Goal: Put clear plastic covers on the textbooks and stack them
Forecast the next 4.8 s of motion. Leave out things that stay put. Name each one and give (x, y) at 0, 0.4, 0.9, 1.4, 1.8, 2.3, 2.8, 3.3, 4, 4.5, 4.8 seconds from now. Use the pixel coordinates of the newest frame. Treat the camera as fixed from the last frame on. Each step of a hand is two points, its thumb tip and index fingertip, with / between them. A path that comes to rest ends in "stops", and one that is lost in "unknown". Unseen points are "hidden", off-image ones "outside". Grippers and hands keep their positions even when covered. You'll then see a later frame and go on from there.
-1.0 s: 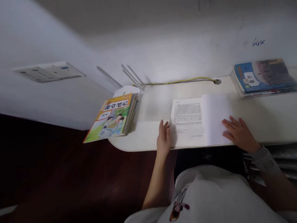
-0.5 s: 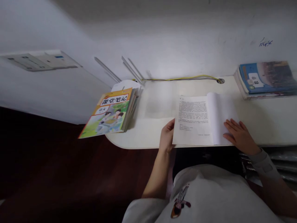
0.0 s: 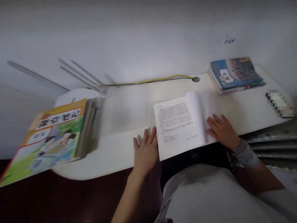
green biology textbook with monkeys on the cover: (189, 125) (181, 124) (182, 126) (182, 125) (181, 126) (181, 126) (182, 125) (183, 126) (185, 125) (187, 125) (187, 124)
left hand: (154, 144)/(159, 130) (147, 144)/(151, 131) (146, 144)/(150, 131) (146, 144)/(149, 132) (148, 144)/(150, 132) (148, 144)/(150, 131) (146, 143)/(150, 132) (146, 141)/(151, 132) (153, 134)/(152, 127) (157, 134)/(156, 129) (159, 130)/(156, 127)
right hand: (208, 131)/(206, 122) (201, 138)/(200, 126) (200, 143)/(204, 125) (195, 155)/(200, 134) (194, 149)/(201, 128) (191, 148)/(189, 128) (202, 135)/(196, 127) (203, 133)/(197, 125) (202, 133)/(199, 125) (206, 133)/(202, 124) (201, 141)/(196, 125)

